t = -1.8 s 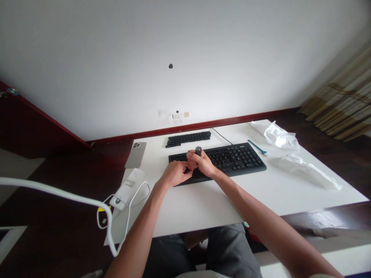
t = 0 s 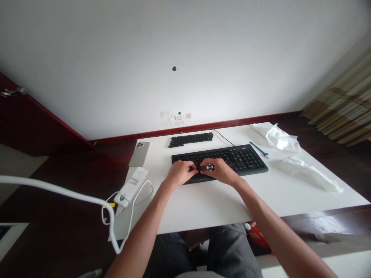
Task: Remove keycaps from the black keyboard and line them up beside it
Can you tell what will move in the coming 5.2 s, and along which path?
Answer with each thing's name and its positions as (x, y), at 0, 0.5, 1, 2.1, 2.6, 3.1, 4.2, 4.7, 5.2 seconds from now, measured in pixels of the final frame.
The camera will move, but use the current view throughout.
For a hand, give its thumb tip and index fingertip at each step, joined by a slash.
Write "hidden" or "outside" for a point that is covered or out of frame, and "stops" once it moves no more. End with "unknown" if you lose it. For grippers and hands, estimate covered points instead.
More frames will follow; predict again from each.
black keycap puller tool: (206, 168) (203, 161) (199, 177) (207, 159) (197, 163) (209, 156) (214, 155) (210, 155) (217, 158)
right hand: (202, 170)/(201, 169) (200, 169)/(202, 170) (198, 174)/(195, 169) (202, 163)/(200, 164) (194, 168)/(198, 170) (203, 160)/(202, 161) (206, 158)/(204, 162) (201, 158)/(203, 160) (204, 157)/(207, 163)

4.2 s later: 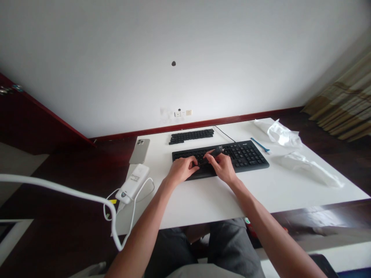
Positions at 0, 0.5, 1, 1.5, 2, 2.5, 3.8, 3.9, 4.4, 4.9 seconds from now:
black keycap puller tool: (215, 152) (211, 151) (218, 154) (215, 161) (212, 158) (213, 159) (207, 157) (203, 156) (199, 151) (211, 162)
right hand: (207, 154)/(205, 159) (202, 154)/(204, 157) (205, 154)/(208, 160) (204, 168)/(204, 162) (201, 166)/(202, 164) (201, 166)/(202, 165) (201, 165)/(200, 163) (200, 166)/(198, 164) (198, 163)/(198, 162) (201, 161)/(202, 166)

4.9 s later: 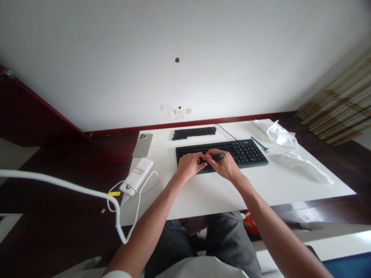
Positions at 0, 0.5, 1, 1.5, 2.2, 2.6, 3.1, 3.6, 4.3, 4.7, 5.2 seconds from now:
black keycap puller tool: (216, 157) (216, 151) (218, 152) (220, 154) (221, 155) (221, 155) (219, 154) (213, 157) (214, 150) (207, 150) (211, 151)

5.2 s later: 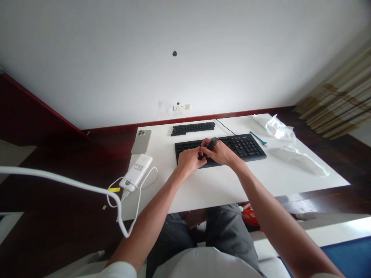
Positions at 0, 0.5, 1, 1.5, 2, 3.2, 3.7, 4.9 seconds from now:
black keycap puller tool: (210, 146) (211, 142) (208, 138) (216, 146) (220, 162) (230, 166) (236, 166) (222, 164)
left hand: (204, 158)/(201, 155) (204, 158)/(203, 156) (204, 158)/(202, 156) (202, 158)/(201, 157) (202, 158)/(202, 157) (205, 159)/(206, 154) (217, 163)/(212, 166) (196, 156)/(203, 150)
right hand: (203, 149)/(202, 151) (202, 145)/(204, 153) (200, 141)/(205, 152) (205, 147)/(207, 154) (208, 158)/(206, 160) (218, 156)/(213, 158) (227, 155)/(222, 161) (213, 161)/(214, 155)

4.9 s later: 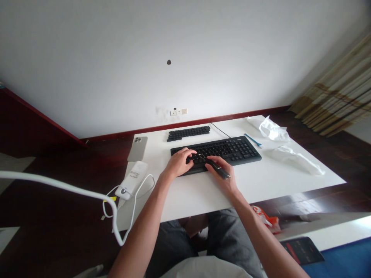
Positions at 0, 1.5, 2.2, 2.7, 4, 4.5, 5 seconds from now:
black keycap puller tool: (217, 168) (206, 147) (205, 147) (206, 147) (213, 143) stops
black keycap: hidden hidden hidden (196, 160) (183, 148) (186, 140) (185, 139)
left hand: (192, 161)/(197, 154) (191, 160)/(197, 159) (198, 163)/(197, 161) (198, 163)/(197, 161) (185, 150)/(185, 148) (186, 141)/(186, 139) (185, 142)/(186, 138)
right hand: (208, 165)/(208, 159) (199, 155)/(200, 158) (199, 158)/(198, 156) (199, 157)/(197, 156) (205, 149)/(205, 149) stops

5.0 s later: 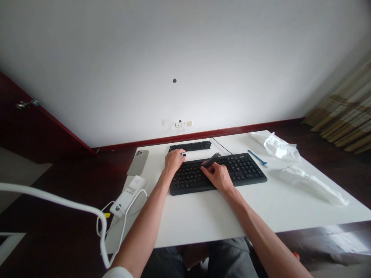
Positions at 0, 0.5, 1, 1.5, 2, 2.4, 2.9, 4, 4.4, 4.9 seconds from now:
black keycap puller tool: (211, 161) (211, 162) (211, 161) (211, 161) (217, 163) (221, 169) (218, 168) (206, 167) (199, 170) (211, 172)
left hand: (184, 157)/(185, 153) (183, 155)/(184, 154) (183, 155)/(183, 152) (182, 154)/(182, 151) (184, 155)/(185, 157) (200, 182)/(198, 175) (202, 188)/(199, 179) (191, 176)/(194, 175) (191, 177)/(195, 176) (196, 183)/(198, 179)
right hand: (202, 167)/(203, 166) (203, 168)/(203, 167) (202, 168)/(203, 167) (202, 168)/(203, 167) (206, 166)/(205, 164) (208, 163)/(205, 164) (205, 165)/(205, 174) (200, 170)/(201, 179) (194, 175)/(203, 182) (200, 175)/(202, 183)

